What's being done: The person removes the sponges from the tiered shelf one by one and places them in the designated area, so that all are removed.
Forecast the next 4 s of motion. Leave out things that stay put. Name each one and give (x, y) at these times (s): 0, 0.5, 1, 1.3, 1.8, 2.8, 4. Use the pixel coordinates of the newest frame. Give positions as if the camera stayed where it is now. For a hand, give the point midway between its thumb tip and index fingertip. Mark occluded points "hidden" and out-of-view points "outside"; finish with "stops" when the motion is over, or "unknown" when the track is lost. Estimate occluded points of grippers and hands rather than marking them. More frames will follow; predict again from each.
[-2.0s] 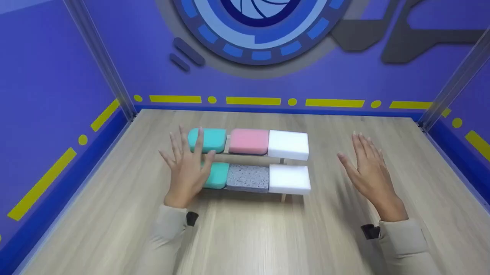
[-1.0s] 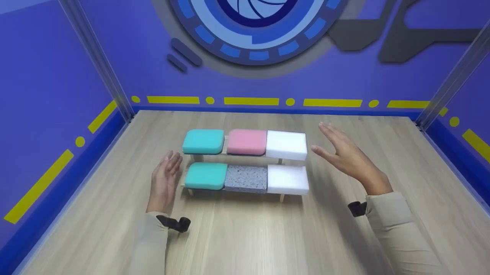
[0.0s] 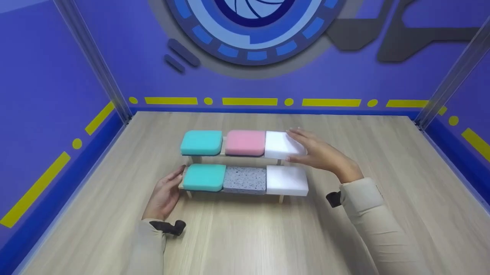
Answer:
white sponge: (286, 144) (285, 144) (287, 145) (289, 144) (297, 144) (317, 146) (322, 159)
right hand: (290, 148) (289, 149) (291, 148) (292, 148) (301, 148) (321, 151) (325, 163)

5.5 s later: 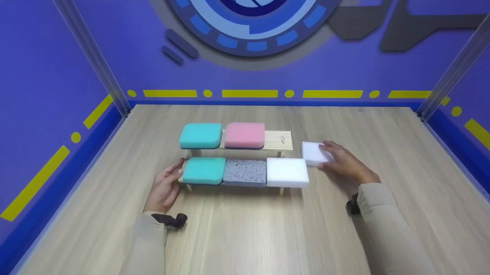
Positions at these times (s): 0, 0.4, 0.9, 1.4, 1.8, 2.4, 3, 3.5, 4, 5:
right hand: (322, 157) (323, 157) (325, 157) (324, 155) (327, 155) (326, 148) (319, 142) (310, 137) (297, 134) unknown

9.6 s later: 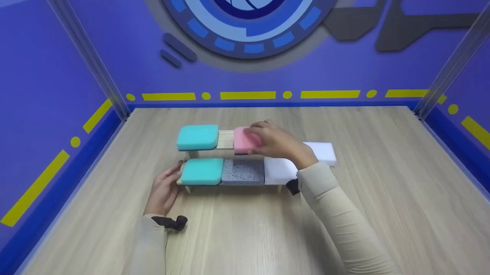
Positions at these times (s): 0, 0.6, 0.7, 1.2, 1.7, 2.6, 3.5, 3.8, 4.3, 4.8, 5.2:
pink sponge: (253, 141) (264, 138) (266, 137) (275, 137) (283, 136) (301, 136) (326, 139) (331, 143) (337, 146) (345, 146) (350, 146)
right hand: (250, 145) (260, 142) (263, 141) (272, 142) (279, 141) (298, 140) (322, 142) (327, 147) (336, 149) (342, 149) (348, 149)

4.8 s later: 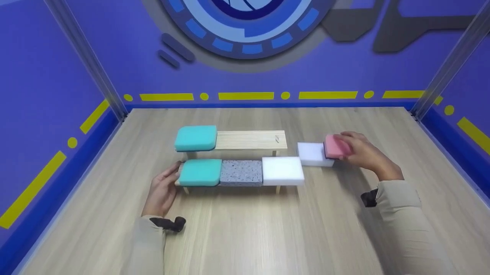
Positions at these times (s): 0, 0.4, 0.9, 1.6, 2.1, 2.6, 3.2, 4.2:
pink sponge: (343, 147) (348, 147) (352, 149) (351, 153) stops
right hand: (340, 150) (346, 150) (351, 151) (350, 155) (347, 158) (346, 159) (346, 159) (340, 147)

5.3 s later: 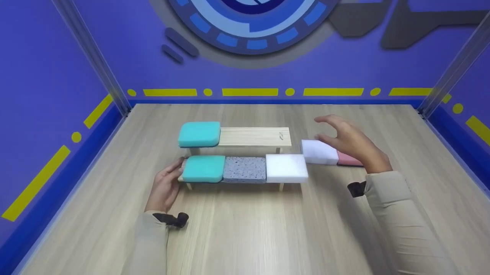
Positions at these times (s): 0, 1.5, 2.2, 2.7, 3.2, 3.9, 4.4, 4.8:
teal sponge: (199, 134) (199, 134) (199, 134) (199, 134) (199, 134) (201, 136) (207, 137) (210, 136)
right hand: (318, 132) (260, 131) (235, 127) (218, 132) (207, 136) (211, 140) (217, 141) (220, 139)

